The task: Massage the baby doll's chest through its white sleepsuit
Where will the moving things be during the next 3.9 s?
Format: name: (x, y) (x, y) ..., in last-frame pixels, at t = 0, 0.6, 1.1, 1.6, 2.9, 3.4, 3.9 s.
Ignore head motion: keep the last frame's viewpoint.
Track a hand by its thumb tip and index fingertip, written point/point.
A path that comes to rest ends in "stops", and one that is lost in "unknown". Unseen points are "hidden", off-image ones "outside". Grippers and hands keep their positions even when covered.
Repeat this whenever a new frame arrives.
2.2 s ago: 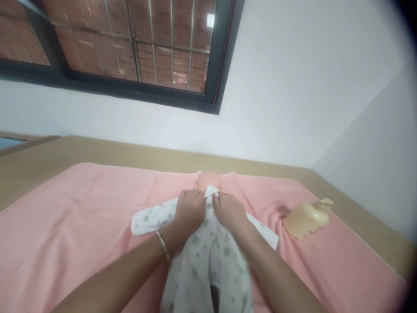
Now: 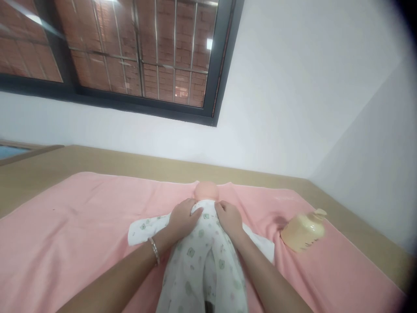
baby doll in white patterned sleepsuit: (204, 248) (202, 243) (202, 246) (202, 247) (202, 247) (202, 240) (211, 221)
left hand: (200, 207)/(197, 211) (244, 279)/(245, 285) (245, 288)/(246, 284) (248, 294)/(248, 290) unknown
right hand: (218, 202)/(217, 214) (211, 210)/(206, 192) (199, 220)/(199, 196) (201, 219)/(200, 198) (203, 217)/(201, 197) (199, 218)/(196, 204) (338, 182)/(321, 182)

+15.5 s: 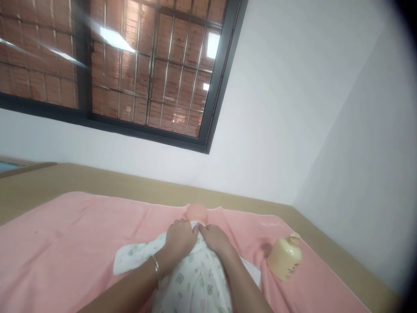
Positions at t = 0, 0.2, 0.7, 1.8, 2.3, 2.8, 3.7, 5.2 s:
left hand: (195, 224)/(188, 232) (197, 225)/(190, 238) (193, 228)/(188, 239) (192, 228)/(188, 240) (192, 228)/(188, 237) (191, 229)/(189, 241) (192, 239)/(189, 246) (193, 230)/(190, 241)
right hand: (200, 223)/(203, 236) (202, 227)/(202, 236) (204, 228)/(204, 239) (204, 226)/(205, 240) (203, 228)/(204, 240) (204, 230)/(205, 241) (205, 226)/(206, 242) (202, 233)/(204, 238)

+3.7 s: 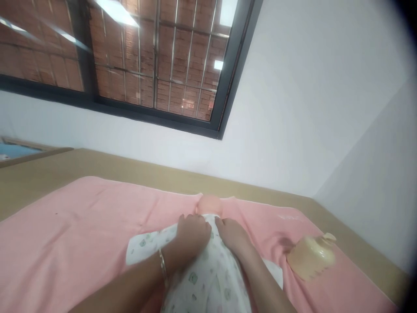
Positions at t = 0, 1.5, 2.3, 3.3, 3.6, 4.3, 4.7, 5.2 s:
left hand: (204, 229)/(202, 235) (206, 220)/(203, 230) (209, 216)/(203, 226) (207, 216)/(201, 227) (208, 216)/(202, 226) (207, 215)/(203, 227) (205, 217)/(200, 225) (206, 218)/(204, 228)

